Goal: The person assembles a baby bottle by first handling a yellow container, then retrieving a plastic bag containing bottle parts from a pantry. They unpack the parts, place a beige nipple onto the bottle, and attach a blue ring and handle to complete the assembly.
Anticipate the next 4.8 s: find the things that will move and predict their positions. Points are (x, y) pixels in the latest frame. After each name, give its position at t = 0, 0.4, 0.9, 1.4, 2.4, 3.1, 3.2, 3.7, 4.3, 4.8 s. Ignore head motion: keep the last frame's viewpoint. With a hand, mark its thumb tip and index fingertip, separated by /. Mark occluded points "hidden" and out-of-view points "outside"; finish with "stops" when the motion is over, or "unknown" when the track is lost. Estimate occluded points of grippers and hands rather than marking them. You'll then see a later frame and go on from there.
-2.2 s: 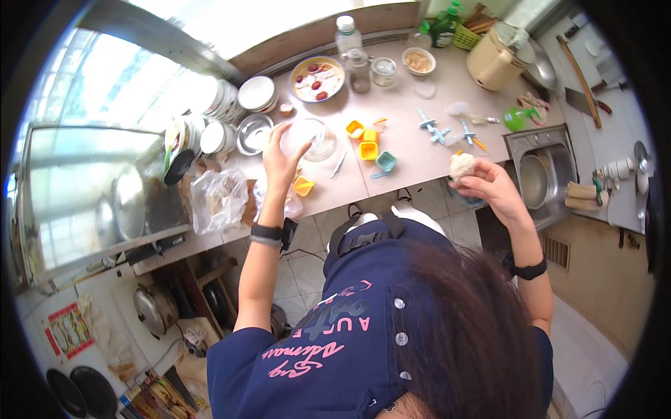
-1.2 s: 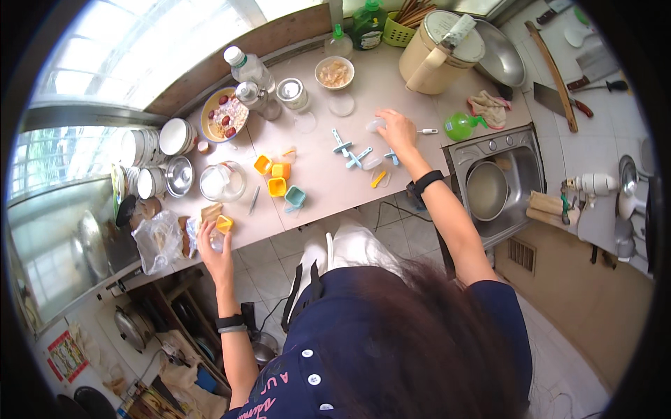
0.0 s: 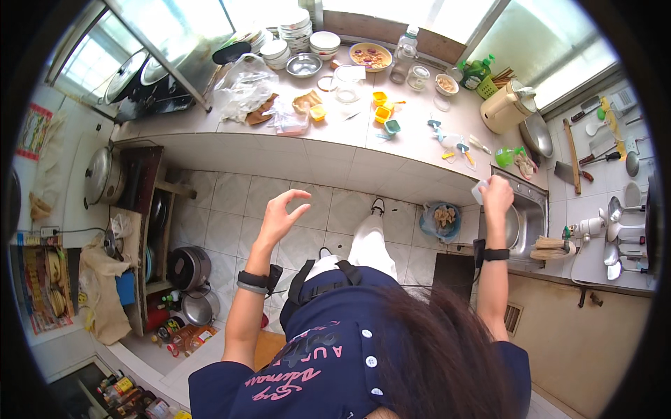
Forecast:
crumpled beige wiping tissue: hidden (346, 244) (269, 222) (272, 271) (156, 220) (166, 147) (149, 151) (189, 118) (175, 143) (247, 166)
translucent plastic popsicle mold: (480, 192) (308, 228) (271, 281) (248, 300) (145, 211) (134, 146) (139, 127) (164, 110) (169, 148) (245, 170)
left hand: (309, 208)/(310, 196) (328, 255)/(317, 196) (242, 269)/(315, 272) (244, 282)/(291, 291) (152, 185)/(174, 218) (143, 148)/(157, 164) (142, 134)/(163, 140) (171, 140)/(185, 102) (179, 173)/(190, 145) (249, 191)/(265, 159)
right hand: (473, 176)/(480, 177) (336, 208)/(330, 210) (267, 218)/(276, 203) (287, 273)/(270, 266) (180, 212)/(166, 214) (167, 157)/(164, 148) (157, 159)/(155, 148) (189, 123)/(198, 117) (167, 186)/(185, 145) (257, 192)/(260, 167)

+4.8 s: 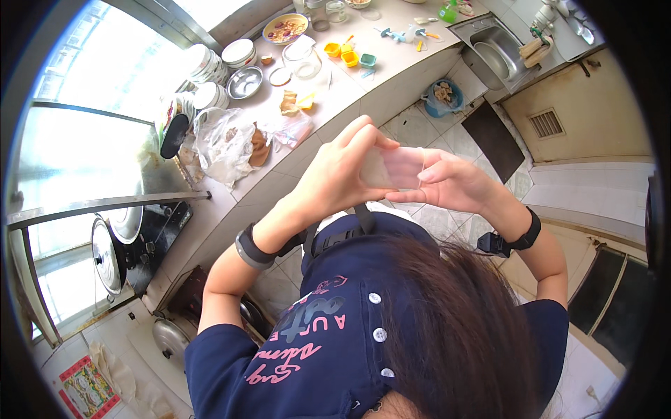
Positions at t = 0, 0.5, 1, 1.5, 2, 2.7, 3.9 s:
crumpled beige wiping tissue: (374, 168) (402, 153) (421, 33) (380, 16) (405, 27) (381, 27) outside
translucent plastic popsicle mold: (392, 168) (418, 151) (364, 30) (360, 39) (350, 20) (353, 49) outside
light blue popsicle stick with lid: (385, 32) (385, 32) (385, 32) (385, 32) (385, 32) (371, 29) outside
left hand: (389, 187)/(387, 146) (419, 174)/(410, 133) (383, 47)/(363, 24) (341, 28)/(367, 44) (346, 10)/(350, 20) (361, 41)/(345, 42) outside
right hand: (421, 174)/(378, 159) (433, 153)/(404, 145) (428, 39)/(415, 38) (392, 21)/(383, 14) (402, 24)/(403, 28) (375, 28)/(375, 28) outside

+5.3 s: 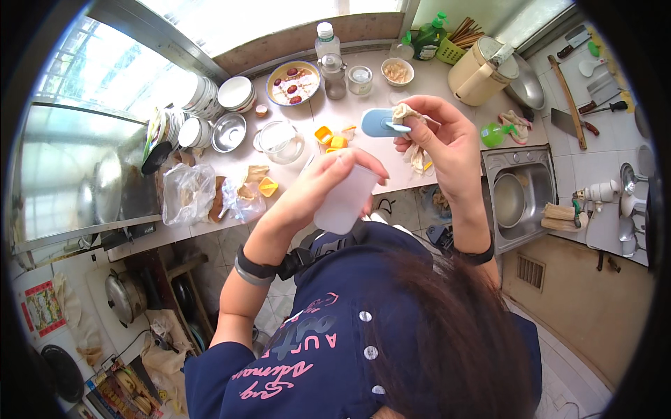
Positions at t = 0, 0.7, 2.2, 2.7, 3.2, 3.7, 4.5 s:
crumpled beige wiping tissue: (409, 124) (390, 146) (399, 168) (398, 107) (362, 145) (367, 158) (402, 119)
translucent plastic popsicle mold: (345, 197) (346, 177) (331, 176) (306, 169) (303, 154) (286, 154) (271, 184)
light blue popsicle stick with lid: (382, 123) (374, 133) (371, 143) (346, 124) (350, 139) (331, 149) (305, 153)
left hand: (356, 158)/(380, 175) (381, 161)/(361, 152) (352, 147)/(355, 151) (330, 133)/(328, 139) (338, 144)/(333, 140) (328, 146)/(314, 147) (292, 146)/(288, 164)
right hand: (406, 120)/(398, 101) (381, 146)/(394, 142) (382, 137)/(361, 129) (407, 117)/(396, 98) (368, 141)/(361, 124) (369, 157)/(368, 147) (412, 112)/(407, 105)

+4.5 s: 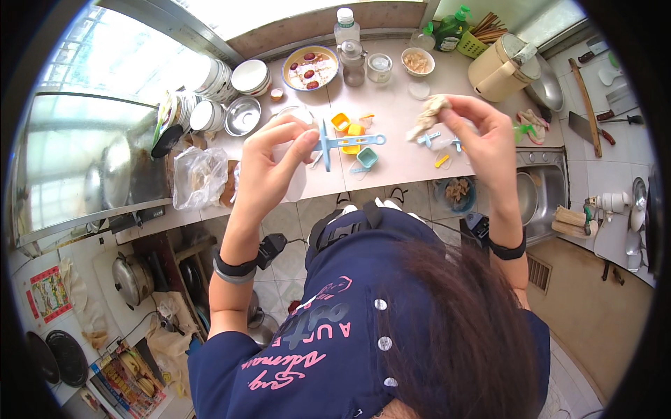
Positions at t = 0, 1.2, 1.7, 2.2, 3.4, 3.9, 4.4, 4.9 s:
crumpled beige wiping tissue: (429, 113) (364, 130) (362, 170) (349, 108) (410, 106) hidden hidden hidden
translucent plastic popsicle mold: (291, 173) (336, 175) (322, 163) (306, 154) (319, 176) (328, 197) (317, 177) (340, 185)
light blue popsicle stick with lid: (329, 144) (351, 141) (336, 130) (339, 116) (306, 121) (353, 167) (390, 152) (348, 167)
left hand: (316, 135)/(310, 153) (333, 131)/(353, 140) (316, 121)/(327, 126) (336, 115)/(326, 126) (285, 116)/(322, 121) (338, 131)/(359, 148) (333, 166)/(335, 95) (388, 204)/(343, 78)
right hand: (440, 108)/(434, 99) (355, 124)/(357, 111) (350, 149)/(359, 139) (359, 114)/(365, 93) (405, 106)/(405, 96) (359, 139)/(357, 123) (406, 139)/(396, 121) (375, 172)/(363, 163)

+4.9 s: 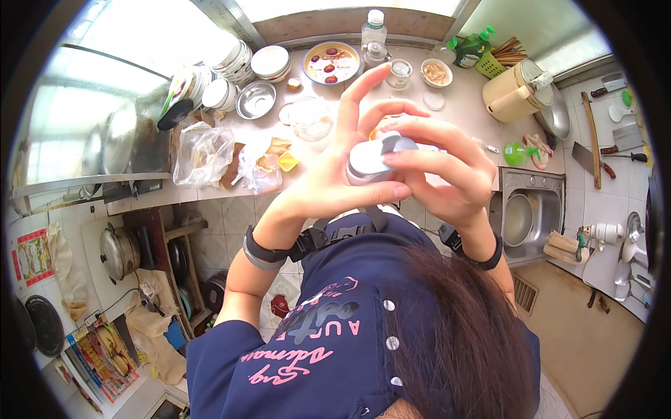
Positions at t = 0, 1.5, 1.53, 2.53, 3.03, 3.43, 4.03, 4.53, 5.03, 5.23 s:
translucent plastic popsicle mold: (367, 171) (345, 180) (343, 182) (334, 179) (338, 184) (284, 175) (282, 209) (309, 190) (290, 160) (276, 160)
light blue popsicle stick with lid: (377, 154) (338, 164) (336, 167) (332, 161) (330, 167) (274, 171) (280, 185) (318, 153) (301, 131) (291, 130)
small plastic bag of popsicle molds: (259, 168) (259, 168) (259, 168) (264, 170) (260, 170) (244, 174) (261, 195) (286, 193) (268, 184) (278, 190)
left hand: (411, 196)/(383, 71) (281, 168)/(299, 175) (272, 174)/(285, 180) (260, 170)/(254, 169) (256, 168)/(255, 164) (245, 185)/(246, 178) (271, 202)/(275, 192) (302, 213)/(301, 182) (287, 176)/(275, 150) (283, 171)/(269, 142)
right hand: (401, 164)/(395, 151) (346, 206)/(340, 159) (342, 209)/(339, 163) (336, 194)/(332, 159) (322, 175)/(331, 163) (276, 187)/(273, 166) (270, 203)/(278, 172) (327, 156)/(313, 145) (306, 143)/(310, 130) (294, 144)/(296, 132)

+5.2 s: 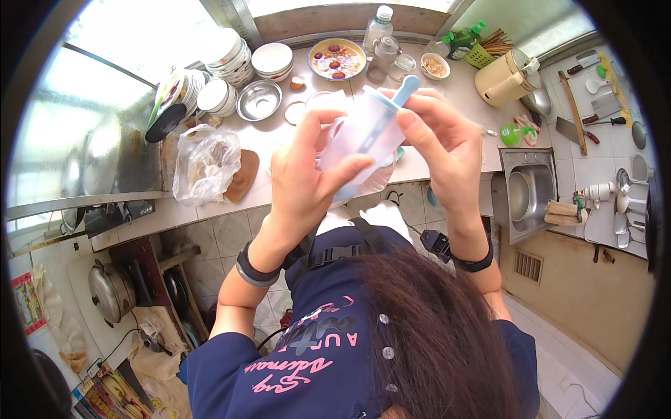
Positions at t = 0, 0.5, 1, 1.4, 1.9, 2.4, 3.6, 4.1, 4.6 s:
translucent plastic popsicle mold: (362, 138) (362, 143) (360, 165) (366, 207) (314, 224) (253, 188) (248, 166) stops
light blue popsicle stick with lid: (388, 103) (398, 120) (389, 148) (389, 194) (324, 211) (269, 172) (252, 155) stops
small plastic bag of popsicle molds: (356, 176) (346, 175) (355, 197) (332, 199) (293, 197) (221, 176) (254, 169) (266, 170) (269, 170)
left hand: (367, 151)/(342, 120) (358, 142)/(340, 122) (362, 164)/(349, 148) (347, 221)/(340, 190) (294, 207)/(290, 198) (202, 182)/(196, 173) (223, 157)/(223, 146) (257, 177)/(237, 167) (262, 176)/(240, 167)
right hand: (397, 116)/(389, 106) (406, 137)/(394, 117) (393, 166)/(389, 147) (381, 213)/(374, 194) (332, 221)/(317, 208) (267, 185)/(264, 174) (245, 168)/(249, 152) (245, 162)/(253, 154) (249, 157)/(255, 152)

